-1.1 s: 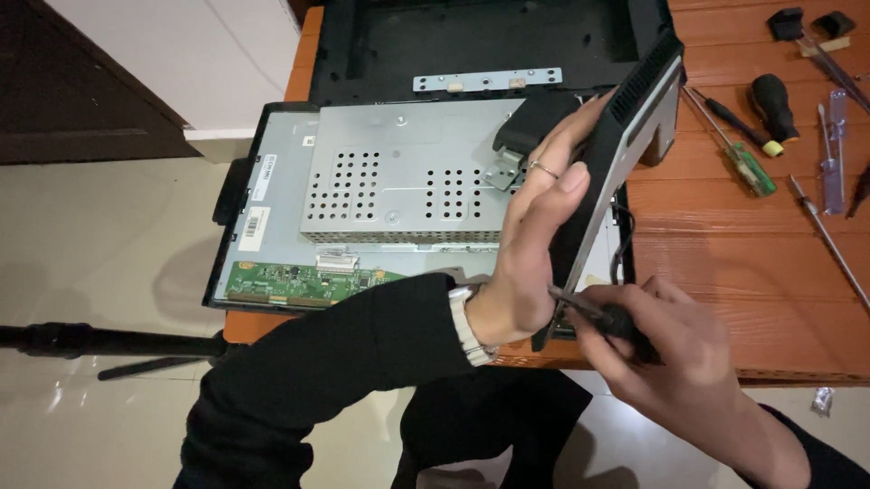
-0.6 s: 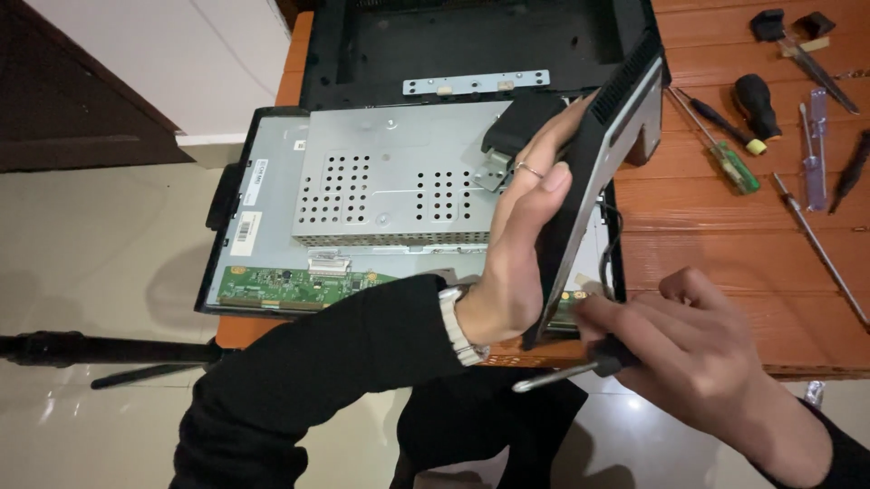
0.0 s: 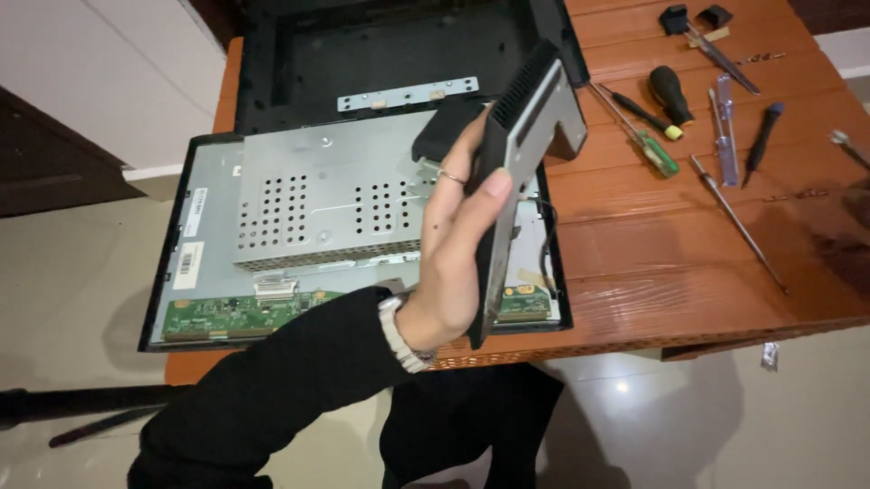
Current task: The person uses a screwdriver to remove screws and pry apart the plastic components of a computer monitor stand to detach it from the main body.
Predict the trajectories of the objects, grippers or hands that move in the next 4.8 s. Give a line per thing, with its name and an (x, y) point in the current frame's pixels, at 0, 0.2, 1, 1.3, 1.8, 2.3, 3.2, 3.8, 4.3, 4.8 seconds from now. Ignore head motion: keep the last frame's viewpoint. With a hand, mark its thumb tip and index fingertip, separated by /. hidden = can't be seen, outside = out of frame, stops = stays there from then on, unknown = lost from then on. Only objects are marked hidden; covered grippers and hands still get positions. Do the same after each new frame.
black plastic monitor stand: (489, 156) (497, 157) (498, 168) (496, 176) (490, 161) (630, 193) (410, 90) (417, 177) (708, 313) (712, 301)
V-shaped metal base plate: (533, 143) (539, 137) (534, 150) (530, 161) (525, 140) (643, 271) (729, 205) (759, 164) (736, 244) (615, 335)
black-handled screwdriver: (856, 153) (851, 187) (804, 205) (768, 219) (753, 255) (740, 274) (832, 246) (854, 236) (855, 241) (781, 238)
left hand: (497, 177)/(497, 106) (486, 170)/(501, 110) (465, 158)/(515, 90) (467, 127)/(510, 100) (469, 192)/(485, 102) (582, 206)/(624, 121) (333, 122)/(357, 83) (326, 216)/(414, 124) (564, 366)/(618, 171) (601, 354)/(614, 190)
right hand: (797, 178)/(788, 188) (802, 204)/(820, 214) (783, 172)/(785, 181) (718, 236)/(716, 251) (684, 271)/(722, 271) (681, 261)/(709, 279) (763, 233)/(807, 243) (802, 198)/(852, 187) (780, 240)/(814, 235) (740, 252)/(743, 234)

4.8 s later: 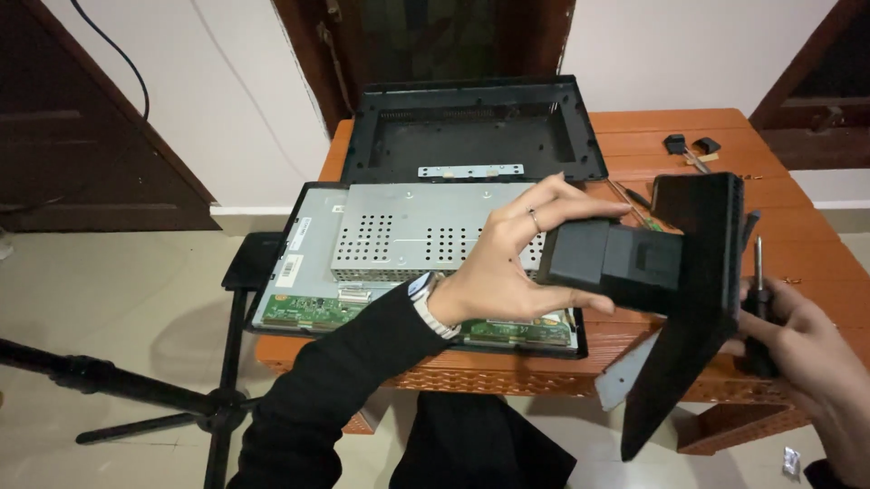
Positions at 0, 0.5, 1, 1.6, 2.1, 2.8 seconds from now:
black plastic monitor stand: (673, 272) (631, 194) (564, 169) (589, 144) (594, 159) (585, 159)
V-shaped metal base plate: (625, 374) (687, 302) (669, 304) stops
black-handled screwdriver: (759, 302) (756, 306) (746, 309) (726, 303) (731, 283) (815, 307)
left hand: (609, 311)/(619, 208) (587, 234)/(551, 133) (525, 198)/(528, 181) (509, 150)/(578, 187) (522, 164)/(588, 191) (522, 166)/(577, 180)
right hand: (728, 311)/(729, 296) (710, 304)/(734, 300) (708, 305)/(725, 307) (689, 303)/(706, 319) (708, 316)/(733, 322) (776, 303)/(797, 322)

